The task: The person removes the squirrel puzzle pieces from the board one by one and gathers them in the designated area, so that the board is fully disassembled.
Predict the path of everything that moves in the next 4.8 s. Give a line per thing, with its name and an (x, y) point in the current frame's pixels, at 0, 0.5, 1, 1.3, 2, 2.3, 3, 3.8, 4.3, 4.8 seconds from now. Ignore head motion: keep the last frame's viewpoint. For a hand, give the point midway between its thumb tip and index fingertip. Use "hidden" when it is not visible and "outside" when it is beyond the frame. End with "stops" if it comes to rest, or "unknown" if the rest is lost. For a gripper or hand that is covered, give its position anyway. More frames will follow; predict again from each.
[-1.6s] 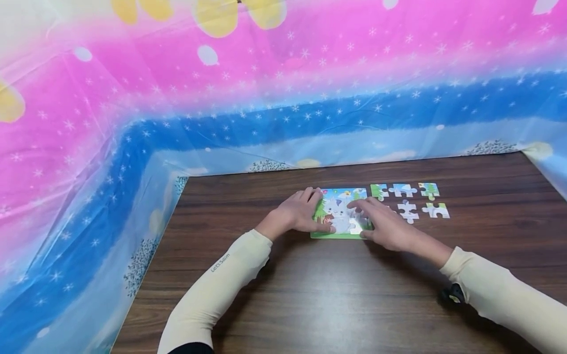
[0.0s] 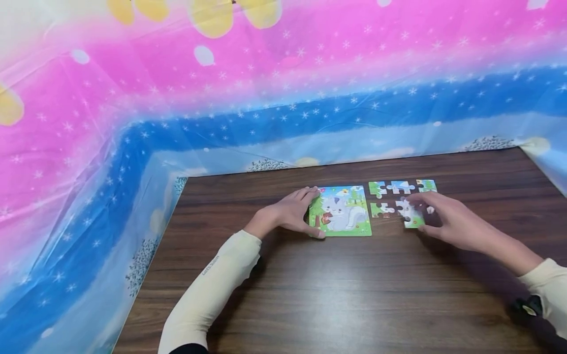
green and white corner puzzle piece: (412, 217) (444, 230) stops
mostly white edge puzzle piece: (340, 223) (340, 223) (340, 223) (340, 223) (340, 223) (340, 223) (342, 221) (376, 220) (413, 230) (411, 230)
right hand: (401, 212) (428, 221) (410, 219) (373, 220) (338, 222) (337, 224) (339, 219) (373, 215) (408, 224) (404, 224)

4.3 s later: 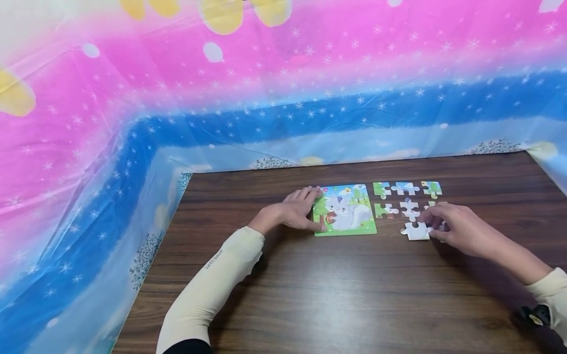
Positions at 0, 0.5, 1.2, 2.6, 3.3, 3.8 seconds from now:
green and brown corner puzzle piece: (328, 222) (328, 222) (328, 222) (328, 223) (334, 224) (384, 229)
right hand: (412, 225) (408, 225) (344, 219) (322, 219) (334, 220) (374, 226)

